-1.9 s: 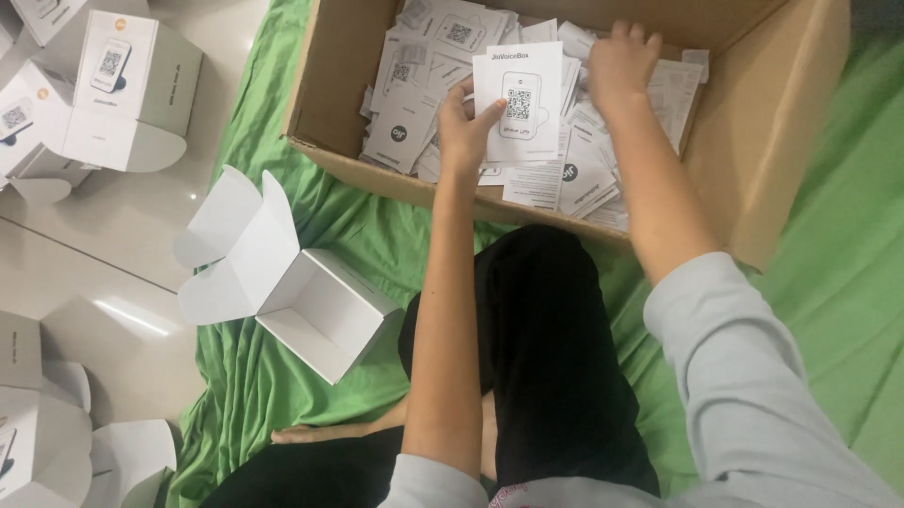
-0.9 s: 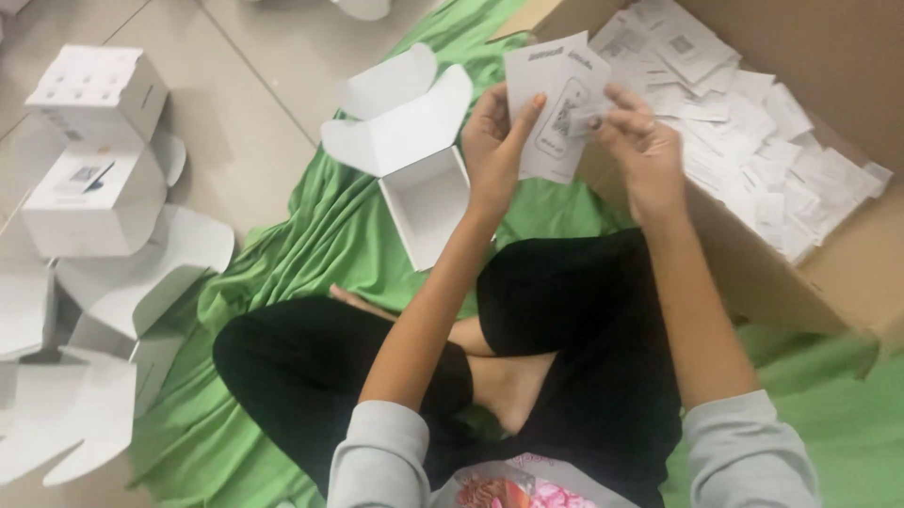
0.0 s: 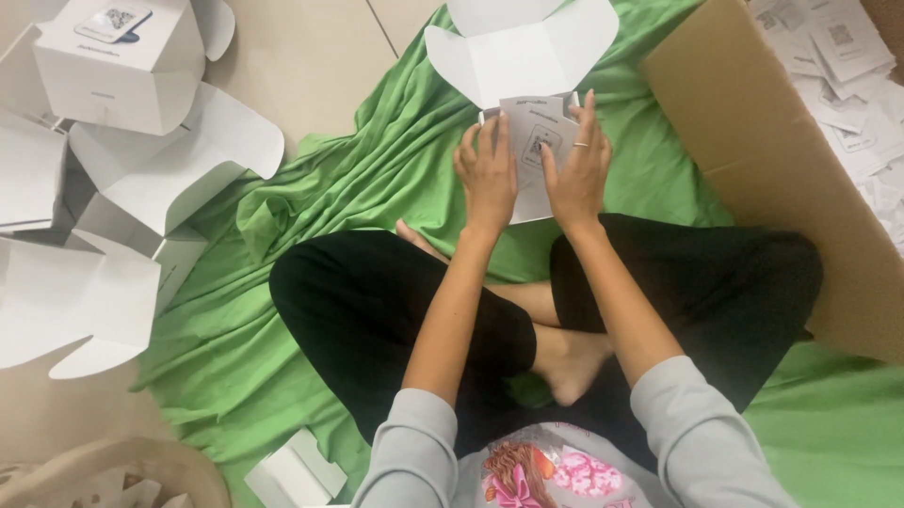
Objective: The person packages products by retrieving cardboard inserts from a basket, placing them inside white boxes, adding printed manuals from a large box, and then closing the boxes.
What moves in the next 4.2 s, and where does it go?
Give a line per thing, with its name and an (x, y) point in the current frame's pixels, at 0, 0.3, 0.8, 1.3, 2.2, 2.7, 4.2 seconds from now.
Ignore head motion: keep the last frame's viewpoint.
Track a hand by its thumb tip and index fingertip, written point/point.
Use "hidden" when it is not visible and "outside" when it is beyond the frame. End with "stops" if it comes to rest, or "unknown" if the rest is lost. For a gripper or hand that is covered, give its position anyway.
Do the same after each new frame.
bunch of printed paper manuals: (537, 150) (531, 153) (534, 162) (530, 162) (535, 154) (504, 196) (504, 196)
folded white cardboard insert with slot: hidden hidden hidden hidden hidden outside (185, 413)
left hand: (510, 158)/(497, 115) (508, 156)/(507, 118) (507, 151)/(496, 113) (511, 158)/(514, 123) (532, 169)/(534, 152) (470, 203)/(461, 177) (279, 403)/(253, 365)
right hand: (546, 146)/(589, 98) (565, 146)/(560, 111) (567, 143)/(569, 106) (551, 155)/(547, 137) (552, 152)/(546, 144) (498, 147)/(483, 139) (325, 413)/(309, 320)

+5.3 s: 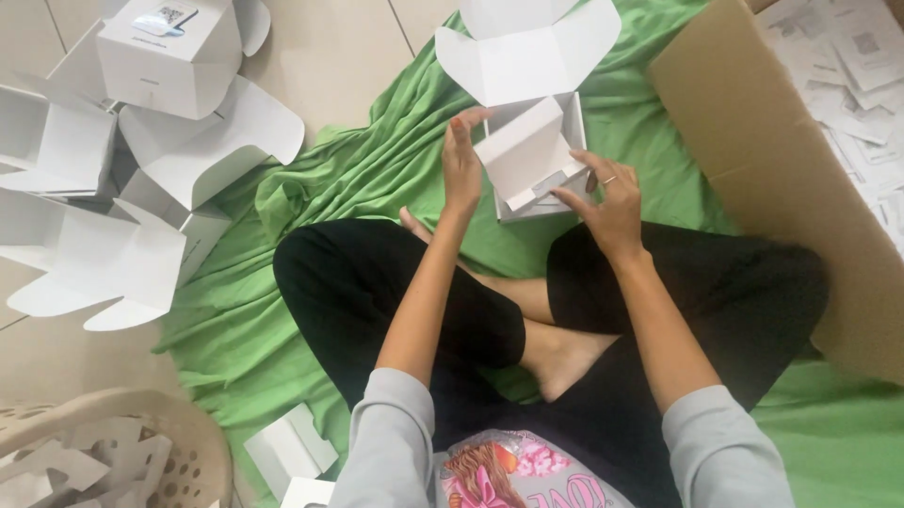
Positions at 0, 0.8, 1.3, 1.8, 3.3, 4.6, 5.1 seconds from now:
folded white cardboard insert with slot: (531, 155) (540, 145) (545, 135) (568, 121) stops
white cardboard insert with printed icons: hidden hidden hidden hidden outside (597, 91) (608, 93)
left hand: (460, 123)/(485, 114) (523, 184)/(525, 171) (541, 180)/(528, 180) (475, 203)/(467, 181) outside (515, 88)/(518, 51) (558, 73)/(550, 38)
right hand: (552, 193)/(575, 151) (559, 183)/(571, 168) (553, 184)/(570, 184) (523, 183)/(514, 194) outside (708, 71)/(699, 5) (671, 68)/(686, 38)

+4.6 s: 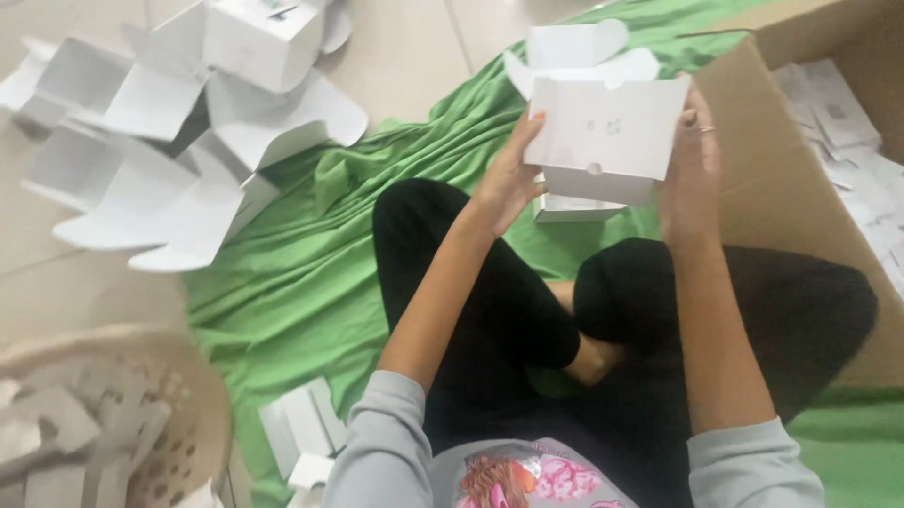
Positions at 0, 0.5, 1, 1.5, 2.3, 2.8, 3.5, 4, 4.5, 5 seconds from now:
white cardboard insert with printed icons: (605, 130) (603, 146) (613, 158) (608, 159) (609, 143) (606, 147) (596, 158) (588, 164) stops
left hand: (544, 119)/(543, 97) (568, 122)/(561, 98) (575, 141)/(569, 120) (568, 142)/(557, 125) (573, 132)/(572, 103) (563, 131)/(569, 110) (565, 142)/(562, 128) (564, 147)/(556, 130) (550, 131)/(549, 116) (554, 144)/(547, 135)
right hand: (688, 118)/(680, 81) (652, 134)/(662, 116) (663, 151)/(654, 130) (657, 148)/(647, 126) (650, 133)/(637, 115) (652, 134)/(641, 114) (637, 140)/(625, 131) (624, 149)/(616, 143) (629, 149)/(626, 136) (618, 157)/(624, 135)

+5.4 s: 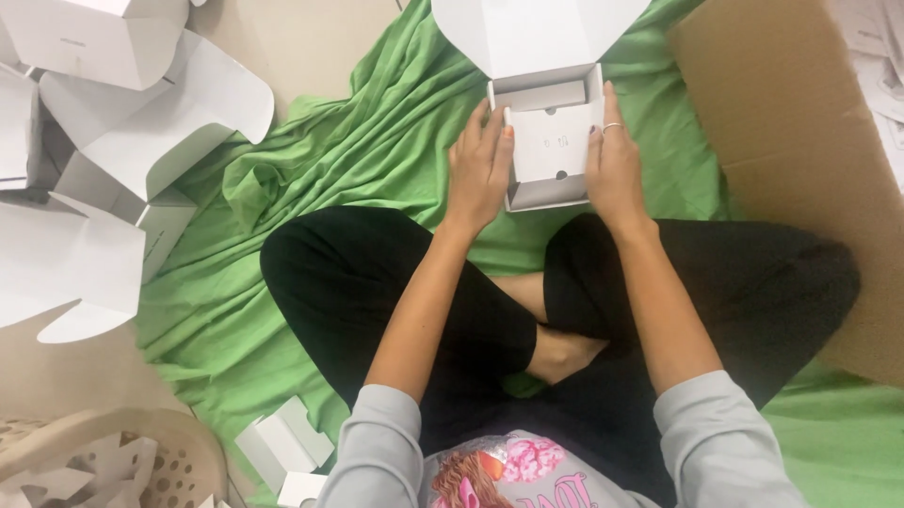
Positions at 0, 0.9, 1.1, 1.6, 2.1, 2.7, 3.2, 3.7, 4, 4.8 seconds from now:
white cardboard insert with printed icons: (552, 141) (560, 134) (564, 129) (562, 129) (566, 128) (578, 131) (558, 140) (546, 122) stops
left hand: (506, 134)/(498, 107) (517, 125)/(509, 89) (518, 124)/(508, 85) (520, 189)/(506, 96) (517, 186)/(503, 98) (528, 186)/(524, 94) (513, 183)/(512, 101) (501, 157)/(500, 112) (488, 144)/(490, 138) (520, 157)/(503, 123)
right hand: (594, 130)/(612, 82) (606, 115)/(610, 72) (614, 108)/(618, 64) (610, 111)/(616, 66) (605, 116)/(622, 55) (629, 106)/(649, 58) (587, 124)/(617, 70) (569, 166)/(608, 91) (561, 160)/(615, 95) (575, 153)/(601, 103)

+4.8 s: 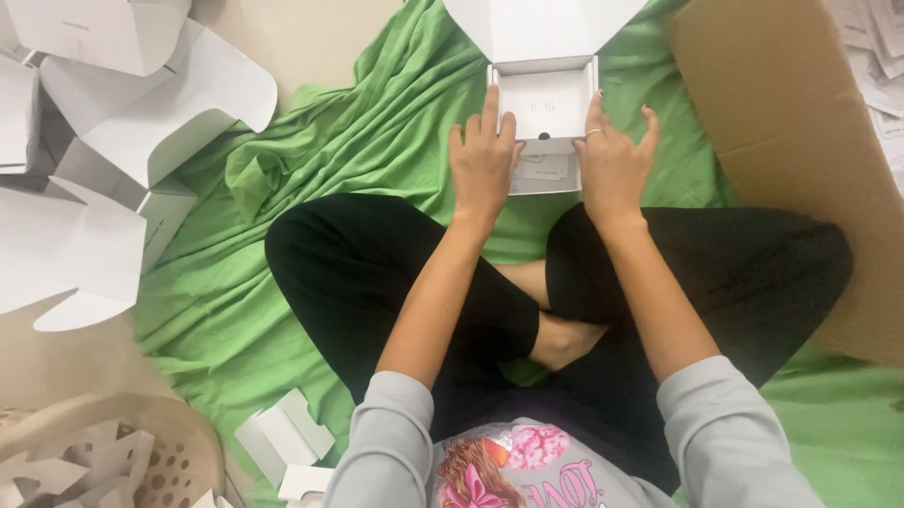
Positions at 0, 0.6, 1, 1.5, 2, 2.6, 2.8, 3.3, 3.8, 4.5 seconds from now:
white product box with hinged lid: (542, 124) (542, 124) (527, 135) (526, 129) (529, 122) (528, 127) (534, 115) (542, 128) (537, 119) (541, 117)
white cardboard insert with printed icons: (544, 107) (545, 108) (528, 115) (525, 114) (525, 110) (507, 169) stops
left hand: (519, 147)/(502, 113) (538, 150)/(519, 108) (542, 153)/(531, 121) (518, 141)/(526, 123) (519, 142)/(530, 118) (461, 114)/(391, 90) (466, 106)/(455, 83) (470, 139)/(479, 105) (478, 138)/(477, 105) (473, 136)/(466, 86)
right hand: (573, 144)/(600, 93) (585, 137)/(597, 103) (559, 165)/(578, 123) (609, 66)/(646, 37) (618, 30)/outside (600, 115)/(603, 115) (584, 119)/(589, 115) (586, 138)/(582, 120) (574, 134)/(582, 118) (581, 129)/(578, 133)

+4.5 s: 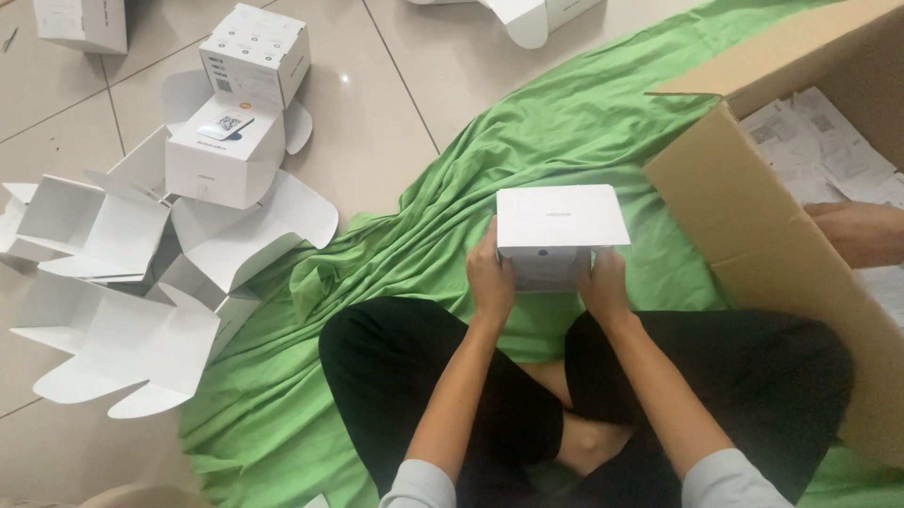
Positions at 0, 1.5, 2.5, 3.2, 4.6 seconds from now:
white product box with hinged lid: (552, 237) (571, 231) (563, 231) (544, 233) (548, 215)
left hand: (498, 252)/(493, 215) (535, 252)/(513, 204) (511, 242)/(512, 204) (482, 249)/(480, 212) (532, 226)/(490, 189)
right hand: (585, 246)/(584, 250) (645, 256)/(654, 204) (596, 241)/(608, 222) (594, 271)/(604, 228) (591, 209)/(593, 188)

